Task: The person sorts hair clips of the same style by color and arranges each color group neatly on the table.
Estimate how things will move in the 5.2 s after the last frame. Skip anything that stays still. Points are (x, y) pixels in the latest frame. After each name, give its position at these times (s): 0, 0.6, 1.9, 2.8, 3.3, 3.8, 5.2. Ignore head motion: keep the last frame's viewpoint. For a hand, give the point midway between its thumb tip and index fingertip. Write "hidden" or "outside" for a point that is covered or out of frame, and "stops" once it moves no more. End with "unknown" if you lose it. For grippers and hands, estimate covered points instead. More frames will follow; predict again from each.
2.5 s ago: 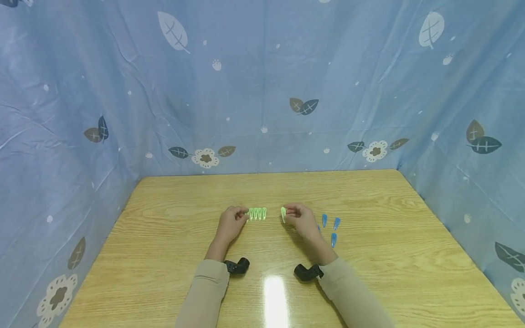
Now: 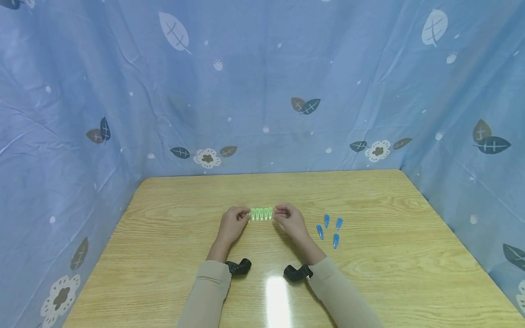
blue hair clip: (320, 231) hidden (322, 231) (319, 229) (317, 226) (301, 222) (248, 225)
left hand: (251, 215) (252, 214) (325, 230) (320, 228) (318, 228) (303, 223) (249, 225)
right hand: (276, 213) (293, 217) (344, 239) (340, 239) stops

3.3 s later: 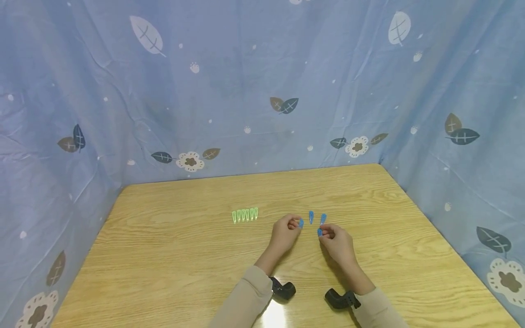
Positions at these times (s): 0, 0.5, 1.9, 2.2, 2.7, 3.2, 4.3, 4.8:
blue hair clip: (301, 223) (286, 220) (234, 226) (234, 227) stops
blue hair clip: (320, 232) (319, 232) (319, 232) (319, 232) (319, 232) (319, 232) (258, 230) (243, 227)
left hand: (302, 225) (287, 221) (234, 226) (234, 228) stops
right hand: (323, 234) (323, 233) (323, 233) (323, 233) (322, 233) (322, 233) (260, 231) (244, 228)

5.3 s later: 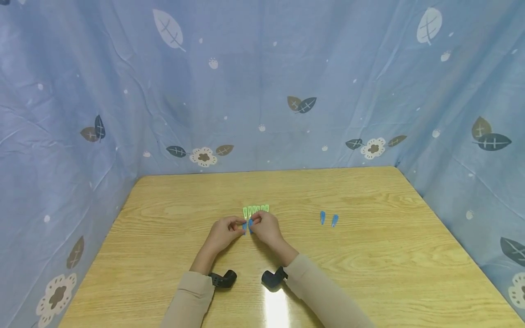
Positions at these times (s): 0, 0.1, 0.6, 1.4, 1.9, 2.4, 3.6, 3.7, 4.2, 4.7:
blue hair clip: (335, 220) (335, 220) (335, 220) (335, 220) (335, 220) (335, 220) (333, 212) (332, 212) (330, 211) (311, 216)
right hand: (253, 225) (252, 226) (251, 226) (270, 225) (309, 222) (337, 220) (338, 213) (337, 212) (333, 211) (313, 218)

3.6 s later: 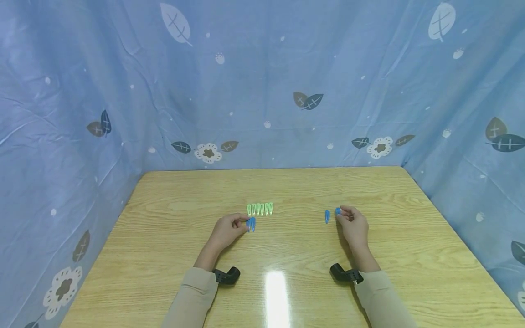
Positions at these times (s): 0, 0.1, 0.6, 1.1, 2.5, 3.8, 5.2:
blue hair clip: (338, 211) (337, 211) (335, 210) (315, 214) (260, 221) stops
right hand: (343, 212) (342, 212) (338, 211) (317, 216) (261, 221) (266, 221) (332, 214)

